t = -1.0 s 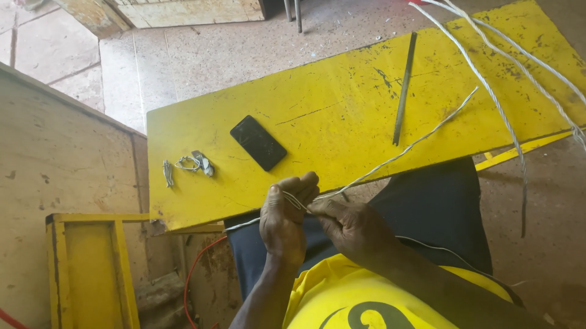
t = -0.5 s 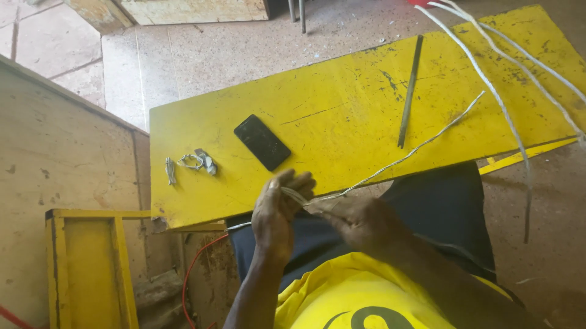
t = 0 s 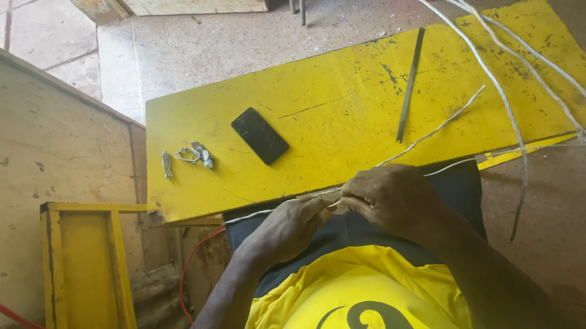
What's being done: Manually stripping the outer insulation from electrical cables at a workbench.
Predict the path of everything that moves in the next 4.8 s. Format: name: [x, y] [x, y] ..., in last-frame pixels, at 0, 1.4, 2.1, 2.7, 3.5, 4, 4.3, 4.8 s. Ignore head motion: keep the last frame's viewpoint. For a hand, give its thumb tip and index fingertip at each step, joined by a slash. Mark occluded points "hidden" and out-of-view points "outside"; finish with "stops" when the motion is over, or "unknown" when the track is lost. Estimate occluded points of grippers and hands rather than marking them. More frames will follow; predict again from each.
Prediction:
thin silver wire strand: [335, 204] [314, 210] [333, 192] [311, 192] [303, 194] [326, 205] [330, 204] [322, 185]
left hand: [329, 208]/[339, 205] [272, 175]/[287, 174] [312, 194]/[320, 195] [295, 178]/[315, 173] [274, 176]/[293, 176] [315, 208]/[327, 201] [315, 208]/[323, 210] [293, 175]/[305, 170]
right hand: [339, 198]/[345, 193] [323, 195]/[331, 222] [350, 188]/[349, 190] [328, 214]/[331, 216] [323, 207]/[328, 210] [335, 204]/[333, 202] [330, 205]/[338, 204] [340, 187]/[339, 188]

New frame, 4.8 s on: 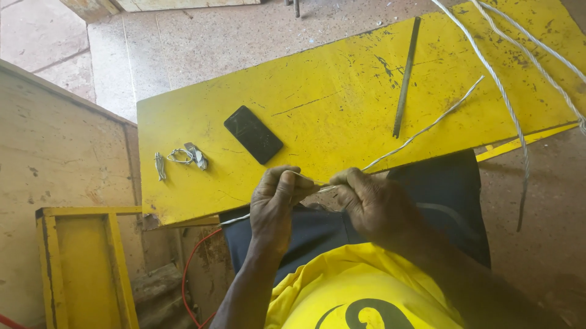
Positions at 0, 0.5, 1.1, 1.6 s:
thin silver wire strand: [316, 185] [310, 208] [325, 203] [331, 196]
left hand: [287, 175]/[299, 170] [259, 169]/[271, 166] [292, 209]/[305, 202] [308, 202]/[318, 205]
right hand: [335, 187]/[334, 188] [321, 206]/[318, 220] [336, 199]/[346, 209] [349, 187]/[354, 199]

